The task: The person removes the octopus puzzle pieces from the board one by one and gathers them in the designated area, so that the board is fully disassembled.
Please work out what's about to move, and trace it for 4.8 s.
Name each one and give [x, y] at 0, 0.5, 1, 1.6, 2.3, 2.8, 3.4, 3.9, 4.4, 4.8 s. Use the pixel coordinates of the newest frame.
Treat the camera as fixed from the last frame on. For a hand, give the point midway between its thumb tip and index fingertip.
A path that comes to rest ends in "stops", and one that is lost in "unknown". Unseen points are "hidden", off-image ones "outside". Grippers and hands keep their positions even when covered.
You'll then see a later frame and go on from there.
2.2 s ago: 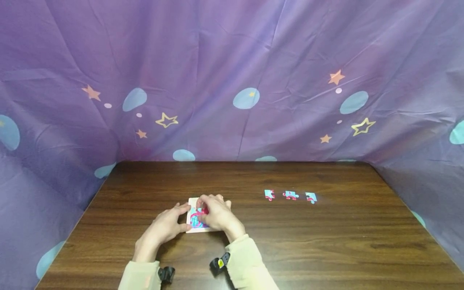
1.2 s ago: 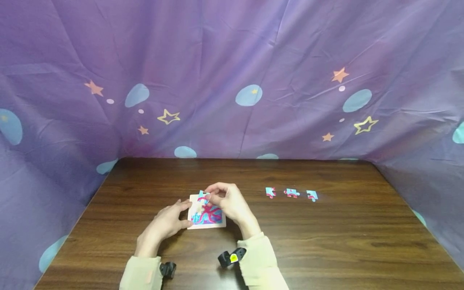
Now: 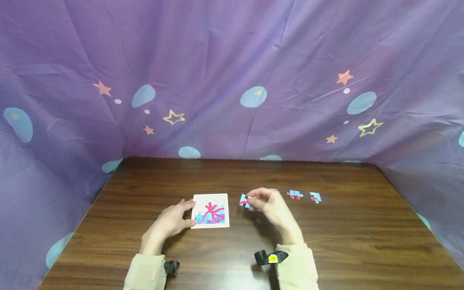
blue edge puzzle piece with pink tentacle: [246, 202] [276, 208] stops
right hand: [254, 198] [283, 205] [284, 205] [282, 204] [284, 197] [273, 195] [253, 203] [238, 207] [227, 203] [221, 200]

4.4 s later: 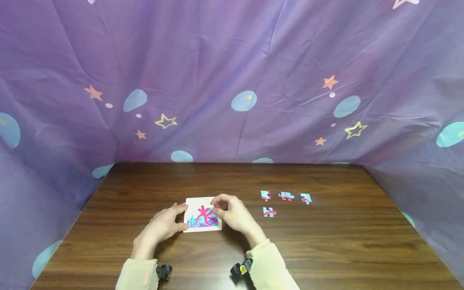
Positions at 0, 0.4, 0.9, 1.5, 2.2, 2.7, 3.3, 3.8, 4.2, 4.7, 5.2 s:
mostly pink octopus body puzzle piece: [203, 212] [203, 212] [203, 211] [203, 211] [203, 210] [202, 209] [205, 204] [225, 189] [260, 183] [288, 192] [298, 210]
right hand: [219, 206] [213, 202] [207, 208] [208, 209] [209, 208] [207, 206] [210, 197] [233, 181] [268, 174] [296, 183] [304, 200]

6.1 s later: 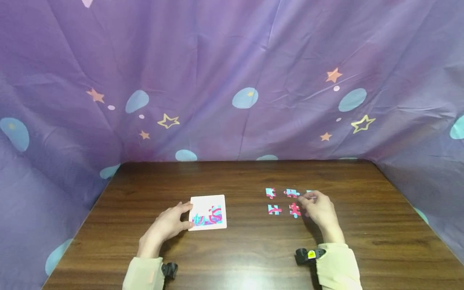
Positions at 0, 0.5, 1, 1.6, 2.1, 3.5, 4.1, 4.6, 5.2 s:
blue edge puzzle piece with curved pink tentacle: [216, 210] [216, 210] [216, 210] [216, 210] [216, 210] [216, 212] [216, 211] [220, 201] [239, 191]
right hand: [306, 198] [303, 190] [287, 184] [254, 196] [229, 201] [223, 211] [222, 209] [227, 201] [244, 189]

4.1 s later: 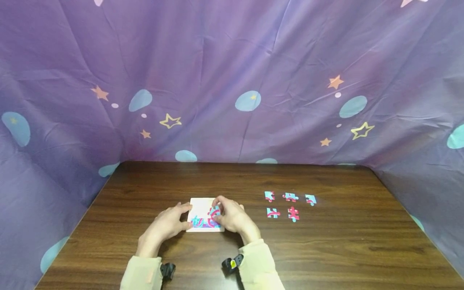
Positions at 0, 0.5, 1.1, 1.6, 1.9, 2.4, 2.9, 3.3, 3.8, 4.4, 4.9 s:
blue edge puzzle piece with curved pink tentacle: [215, 212] [219, 202] [239, 193] [266, 186] [294, 186] [314, 198] [316, 208] [316, 214] stops
right hand: [221, 210] [226, 202] [244, 191] [271, 184] [297, 185] [317, 195] [320, 203] [320, 209] [318, 210] [318, 206] [304, 193]

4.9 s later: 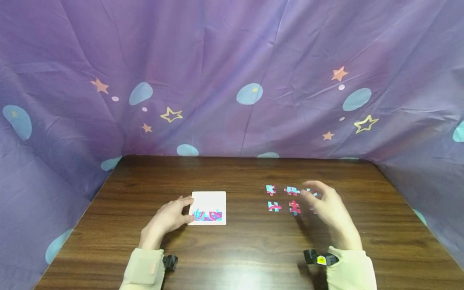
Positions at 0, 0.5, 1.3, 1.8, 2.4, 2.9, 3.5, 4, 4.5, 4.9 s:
blue and purple corner puzzle piece: [199, 215] [199, 215] [199, 215] [198, 216] [198, 215] [196, 216] [198, 215] [207, 203] [223, 197] [243, 197]
right hand: [305, 187] [268, 191] [207, 207] [205, 214] [203, 214] [205, 211] [207, 209] [215, 195] [232, 189] [253, 189]

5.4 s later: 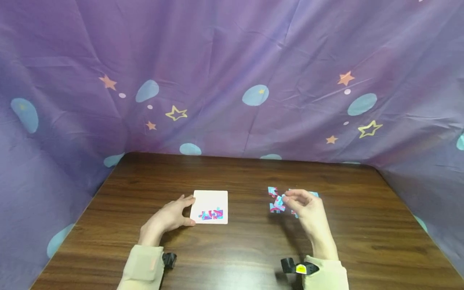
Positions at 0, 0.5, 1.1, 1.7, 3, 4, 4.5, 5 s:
blue and purple corner puzzle piece: [280, 203] [288, 213] [278, 223] [278, 227] stops
right hand: [289, 195] [296, 204] [286, 213] [287, 214] [269, 200] [219, 203] [215, 212] [216, 213]

